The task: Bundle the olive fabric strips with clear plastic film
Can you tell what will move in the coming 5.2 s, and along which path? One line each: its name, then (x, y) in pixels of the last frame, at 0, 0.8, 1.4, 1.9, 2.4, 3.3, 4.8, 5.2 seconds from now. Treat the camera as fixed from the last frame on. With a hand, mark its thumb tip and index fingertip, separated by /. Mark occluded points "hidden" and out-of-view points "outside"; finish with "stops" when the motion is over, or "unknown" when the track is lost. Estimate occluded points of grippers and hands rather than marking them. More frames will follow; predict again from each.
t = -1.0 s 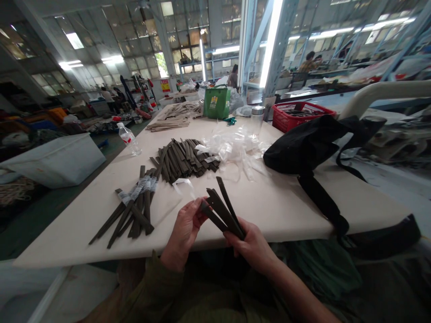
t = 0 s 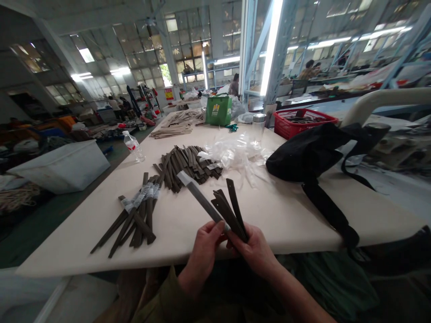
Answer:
bunch of olive fabric strips: (238, 227) (234, 228) (264, 218) (270, 220) (272, 218) (253, 213) (246, 237) (244, 229)
olive fabric strip: (221, 222) (221, 226) (169, 197) (148, 208) (138, 217) stops
clear plastic sleeve: (199, 196) (221, 224) (165, 182) (156, 187) (150, 191) stops
clear plastic sleeve: hidden hidden hidden hidden (231, 182) (236, 209) (198, 192) (206, 197)
left hand: (217, 214)/(221, 220) (216, 213)/(219, 217) (171, 184)/(170, 179) (162, 184)/(159, 179) (231, 185)/(231, 186) (242, 216)/(234, 216) (207, 200)/(206, 201) (219, 210)/(217, 211)
right hand: (226, 231)/(229, 240) (224, 231)/(228, 239) (249, 212)/(247, 219) (259, 207)/(255, 212) (261, 208)/(256, 214) (237, 212)/(244, 211) (239, 242)/(243, 245) (235, 234)/(238, 237)

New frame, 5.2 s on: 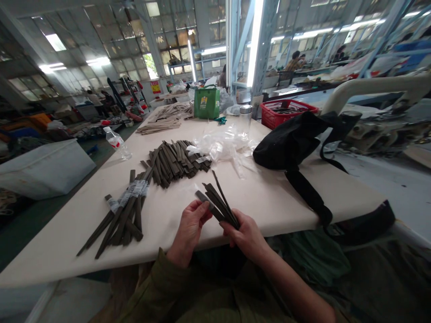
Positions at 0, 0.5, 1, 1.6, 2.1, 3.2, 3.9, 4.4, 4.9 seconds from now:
bunch of olive fabric strips: (230, 217) (237, 217) (233, 221) (226, 218) (253, 204) (267, 203) (239, 199) (236, 201) (242, 216)
olive fabric strip: (225, 222) (220, 215) (216, 219) (209, 212) (124, 179) hidden hidden hidden hidden
clear plastic sleeve: (193, 190) (201, 189) (196, 197) (211, 214) (124, 177) hidden hidden hidden hidden
clear plastic sleeve: hidden hidden hidden hidden hidden (234, 168) (220, 203) (222, 217) (198, 195)
left hand: (206, 201)/(204, 203) (215, 209)/(217, 207) (197, 196)/(200, 193) (204, 203)/(207, 202) (131, 166)/(127, 159) (240, 173)/(237, 172) (217, 207)/(216, 212) (222, 213)/(224, 218) (194, 194)/(195, 199)
right hand: (222, 223)/(226, 226) (223, 222)/(228, 232) (220, 222)/(227, 233) (215, 219)/(221, 231) (239, 200)/(238, 205) (257, 193)/(253, 198) (224, 201)/(225, 199) (224, 208)/(224, 204) (234, 219)/(233, 227)

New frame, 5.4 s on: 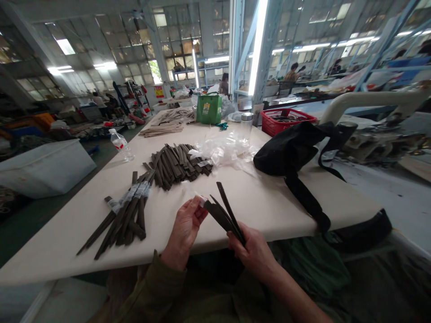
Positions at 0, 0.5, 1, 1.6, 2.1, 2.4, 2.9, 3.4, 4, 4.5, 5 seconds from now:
bunch of olive fabric strips: (236, 231) (239, 227) (234, 221) (234, 224) (230, 218) (250, 209) (271, 202) (276, 202) (268, 199) (234, 207) (233, 196)
olive fabric strip: (230, 231) (224, 225) (219, 214) (219, 221) (216, 216) (163, 184) (140, 201) (141, 208) stops
clear plastic sleeve: (200, 196) (185, 187) (192, 183) (208, 209) (210, 211) (158, 168) (144, 190) hidden hidden hidden hidden
clear plastic sleeve: hidden hidden hidden hidden hidden hidden hidden (247, 166) (230, 182) (229, 225) (222, 217)
left hand: (198, 197)/(200, 200) (195, 196)/(197, 196) (214, 207)/(217, 207) (200, 199)/(202, 195) (213, 209)/(215, 205) (166, 172)/(166, 167) (145, 183)/(137, 182) (246, 173)/(250, 166) (231, 187)/(236, 185) (219, 219)/(227, 219) (215, 217)/(216, 218)
right hand: (229, 233)/(232, 242) (226, 227)/(227, 235) (224, 221)/(225, 227) (222, 224)/(225, 234) (218, 219)/(218, 225) (238, 205)/(236, 208) (264, 193)/(256, 197) (271, 195)/(262, 198) (259, 192)/(252, 196) (221, 208)/(218, 209) (218, 204)/(217, 197)

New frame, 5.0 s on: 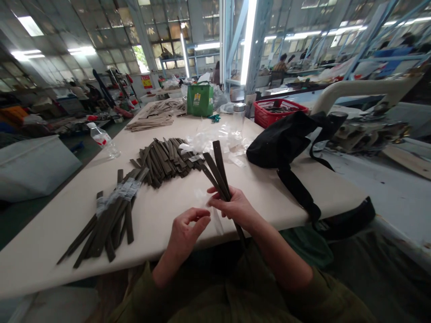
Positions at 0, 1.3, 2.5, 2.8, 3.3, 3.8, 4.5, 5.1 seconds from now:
bunch of olive fabric strips: (226, 193) (226, 198) (230, 224) (226, 220) (227, 222) (225, 220) (222, 220) (226, 211)
olive fabric strip: hidden hidden (226, 225) (222, 222) (216, 221) (214, 219) (206, 217) (194, 208)
clear plastic sleeve: (215, 215) (210, 212) (198, 196) (202, 205) (193, 192) (203, 205) (199, 210) (183, 194)
left hand: (207, 215)/(209, 216) (214, 217)/(215, 221) (192, 199)/(193, 200) (200, 200)/(203, 203) (202, 202)/(207, 201) (199, 201)/(203, 201) (193, 199)/(197, 199) (189, 197)/(195, 197)
right hand: (210, 202)/(208, 194) (217, 201)/(213, 200) (224, 226)/(224, 224) (216, 222)/(216, 224) (215, 222)/(215, 230) (213, 221)/(215, 232) (209, 221)/(211, 233) (213, 212)/(213, 218)

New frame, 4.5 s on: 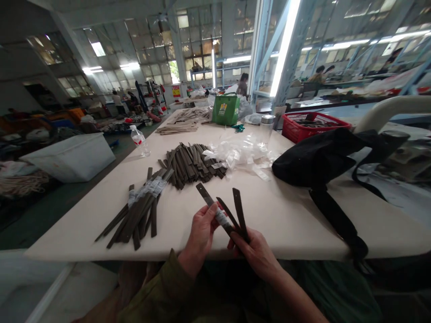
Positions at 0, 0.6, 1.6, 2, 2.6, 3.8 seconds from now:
bunch of olive fabric strips: (244, 232) (249, 225) (292, 218) (290, 219) (260, 207) (261, 237)
olive fabric strip: (228, 226) (217, 214) hidden hidden hidden hidden
clear plastic sleeve: (222, 218) (207, 199) hidden hidden hidden hidden
clear plastic sleeve: hidden hidden hidden (264, 178) (252, 216) (221, 200)
left hand: (216, 205)/(220, 206) (214, 203)/(218, 204) (235, 175)/(236, 172) (268, 184)/(267, 186) (243, 218)/(254, 215) (217, 190)/(218, 193)
right hand: (230, 231)/(230, 244) (235, 222)/(233, 228) (283, 207)/(274, 209) (281, 208)/(270, 210) (248, 202)/(245, 203) (252, 237)/(253, 245)

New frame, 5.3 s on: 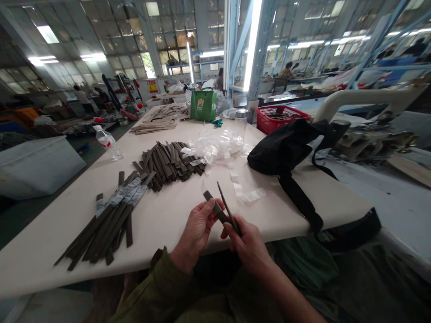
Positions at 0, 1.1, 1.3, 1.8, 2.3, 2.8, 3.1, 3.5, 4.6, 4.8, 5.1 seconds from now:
bunch of olive fabric strips: (235, 227) (234, 221) (230, 226) (225, 222) (241, 210) (266, 201) (250, 192) (240, 185) (241, 206) (234, 224) (236, 210)
olive fabric strip: (228, 224) (223, 215) (218, 223) (212, 221) (119, 185) (131, 215) stops
clear plastic sleeve: (209, 198) (216, 206) (210, 212) (209, 215) (130, 162) (141, 197) stops
clear plastic sleeve: (244, 194) (244, 194) (244, 194) (244, 194) (244, 194) (244, 194) (244, 194) (226, 192) (206, 202) (203, 199) (207, 199)
left hand: (210, 197)/(214, 200) (217, 206)/(222, 207) (203, 193)/(206, 192) (202, 195)/(204, 194) (139, 164)/(141, 160) (137, 193)/(135, 186) (193, 201)/(193, 192) (223, 214)/(222, 204) (210, 207)/(209, 212) (204, 204)/(202, 212) (213, 210)/(210, 218)
right hand: (225, 226)/(223, 231) (224, 221)/(221, 228) (220, 224)/(218, 232) (217, 222)/(216, 230) (231, 205)/(225, 209) (255, 198)/(250, 200) (248, 201)/(244, 193) (227, 190)/(227, 197) (231, 203)/(224, 212) (226, 225)/(220, 238) (221, 211)/(218, 218)

